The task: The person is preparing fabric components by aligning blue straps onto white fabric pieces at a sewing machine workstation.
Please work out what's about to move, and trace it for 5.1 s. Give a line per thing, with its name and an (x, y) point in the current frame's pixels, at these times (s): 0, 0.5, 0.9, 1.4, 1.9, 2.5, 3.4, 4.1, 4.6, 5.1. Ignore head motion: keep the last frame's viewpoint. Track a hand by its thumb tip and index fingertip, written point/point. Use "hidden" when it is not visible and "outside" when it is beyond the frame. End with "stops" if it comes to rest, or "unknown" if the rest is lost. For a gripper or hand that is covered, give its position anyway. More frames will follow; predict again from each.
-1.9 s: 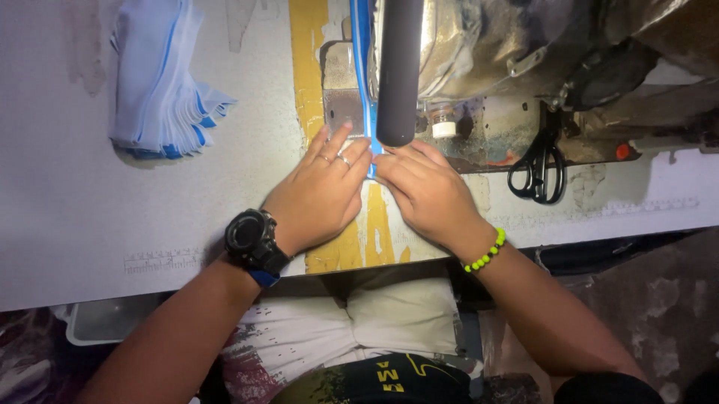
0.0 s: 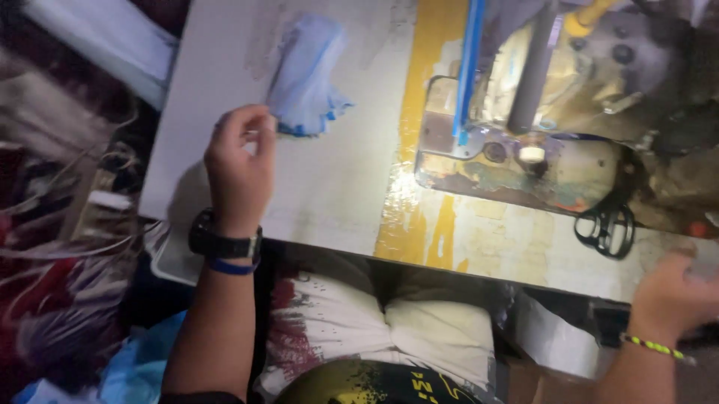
blue and white fabric strip: hidden (306, 65) (299, 70) (340, 242) (360, 229) (454, 372) (487, 338) (411, 278) (413, 274) (409, 267)
left hand: (265, 121)/(265, 112) (272, 95)/(267, 103) (268, 98)/(265, 100) (409, 345)/(387, 341) (294, 146)/(326, 126) (455, 361)/(443, 353) (466, 334)/(473, 327) (397, 243)/(399, 246) (406, 225)/(412, 218) (409, 202)/(401, 212)

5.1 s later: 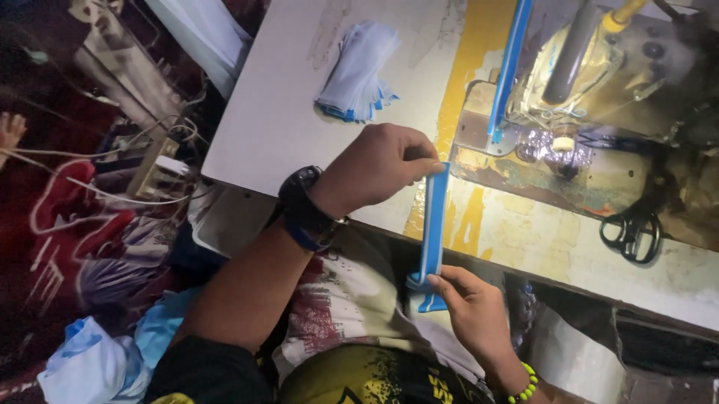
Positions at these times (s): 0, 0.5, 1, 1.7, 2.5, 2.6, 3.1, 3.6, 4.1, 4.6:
blue and white fabric strip: (434, 236) (431, 234) (452, 212) (483, 191) (483, 199) (485, 200) (477, 216) (475, 232) (471, 227) (471, 219)
left hand: (442, 167)/(434, 177) (436, 163)/(434, 161) (463, 137)/(466, 142) (490, 152)/(486, 142) (498, 155)/(487, 142) (498, 153)/(488, 139) (496, 151)/(494, 130) (453, 297)/(452, 290) (454, 290)/(448, 303) (449, 285)/(453, 294)
right hand: (432, 280)/(426, 275) (436, 274)/(427, 271) (457, 268)/(442, 253) (481, 225)/(471, 219) unknown

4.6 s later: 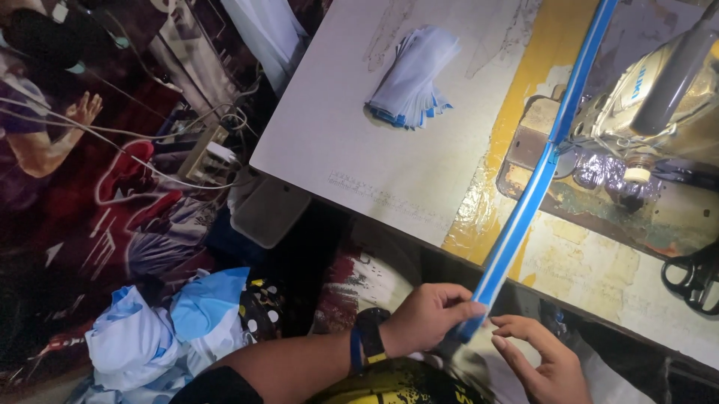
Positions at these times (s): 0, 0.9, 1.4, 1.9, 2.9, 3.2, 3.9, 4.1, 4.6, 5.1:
blue and white fabric strip: (513, 241) (513, 239) (519, 247) (530, 232) (528, 229) (533, 207) (530, 203) (540, 194) (534, 199) (524, 218)
left hand: (483, 307)/(485, 315) (481, 309)/(486, 315) (493, 319)/(491, 331) (510, 303)/(502, 291) (537, 219)/(540, 179) (534, 218)/(537, 179) (519, 197)/(536, 182) (512, 203)/(534, 189) (453, 314)/(468, 301) (482, 309)/(480, 312)
right hand: (497, 341)/(494, 341) (504, 337)/(503, 339) (522, 306)/(529, 297) (500, 315)/(495, 296) (506, 303)/(499, 295) (519, 269)/(507, 264) (546, 205)/(531, 197) (546, 206)/(540, 192) (480, 298)/(481, 302) (454, 352)/(475, 365)

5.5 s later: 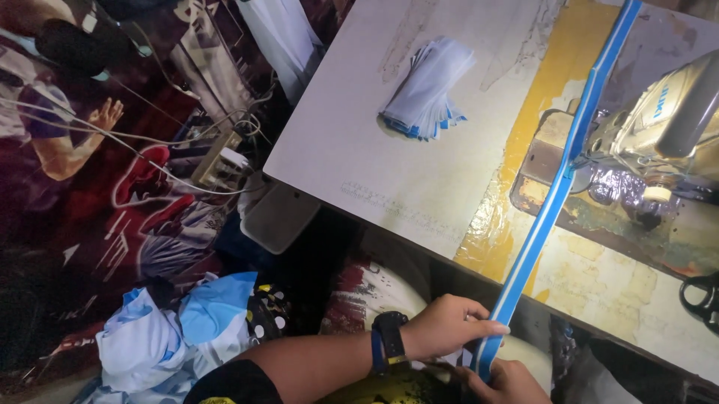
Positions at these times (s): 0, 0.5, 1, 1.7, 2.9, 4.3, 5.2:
blue and white fabric strip: (540, 230) (535, 250) (551, 237) (555, 229) (558, 196) (551, 200) (552, 195)
left hand: (503, 326)/(498, 337) (503, 332)/(493, 342) (518, 342)/(501, 337) (539, 256)/(558, 217) (540, 205)/(554, 191) (504, 325)/(490, 337) (498, 322)/(492, 330)
right hand: (461, 373)/(468, 384) (531, 350)/(526, 346) (518, 330)/(517, 306) (522, 320)/(511, 303) (561, 221)/(546, 213) (465, 362)/(479, 377) (461, 359)/(474, 376)

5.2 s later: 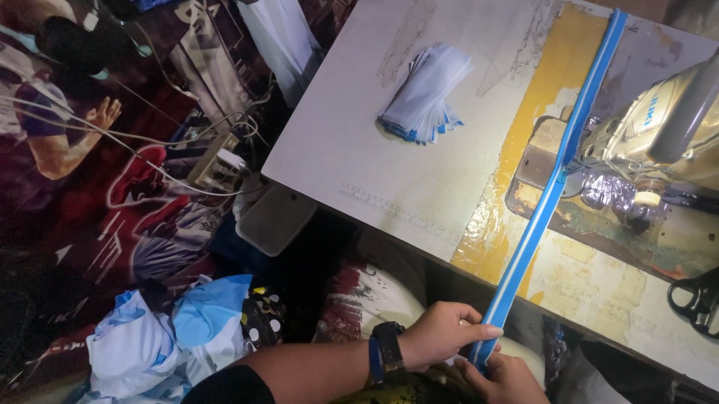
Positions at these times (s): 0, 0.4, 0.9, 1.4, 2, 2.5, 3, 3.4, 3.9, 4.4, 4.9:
blue and white fabric strip: (548, 202) (550, 202) (550, 203) (550, 202) (533, 231) (549, 237) (552, 221) (552, 216) (558, 189) (559, 190) (564, 150)
left hand: (497, 328)/(491, 336) (499, 328)/(492, 337) (499, 329)/(493, 338) (499, 328)/(491, 340) (488, 324)/(488, 338) (517, 349)/(502, 351) (536, 264)/(548, 219) (545, 237)/(554, 196) (540, 232)/(544, 199) (531, 214)/(546, 198) (546, 260)/(531, 256)
right hand: (458, 364)/(471, 382) (459, 364)/(473, 382) (460, 364)/(469, 378) (458, 364)/(470, 380) (528, 338)/(529, 345) (509, 332)/(514, 313) (514, 322)/(501, 307) (524, 325)/(509, 310) (530, 280)/(519, 270) (552, 229)/(541, 226) (564, 229)/(555, 215)

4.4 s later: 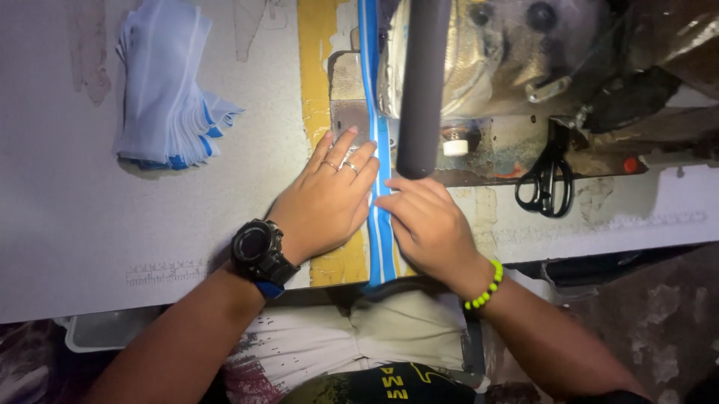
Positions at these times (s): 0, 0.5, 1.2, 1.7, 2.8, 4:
blue and white fabric strip: (381, 151) (358, 112) (361, 143) (363, 145) (368, 158) (386, 219)
left hand: (367, 192)/(375, 163) (394, 257)/(381, 252) (388, 302)/(383, 310) (386, 320)/(381, 328) (384, 323)/(388, 330) (383, 312)/(383, 332)
right hand: (392, 205)/(380, 206) (404, 196)/(388, 186) (385, 280)/(406, 279) (386, 293)/(399, 287) (393, 296)/(404, 291) (409, 338)/(399, 338)

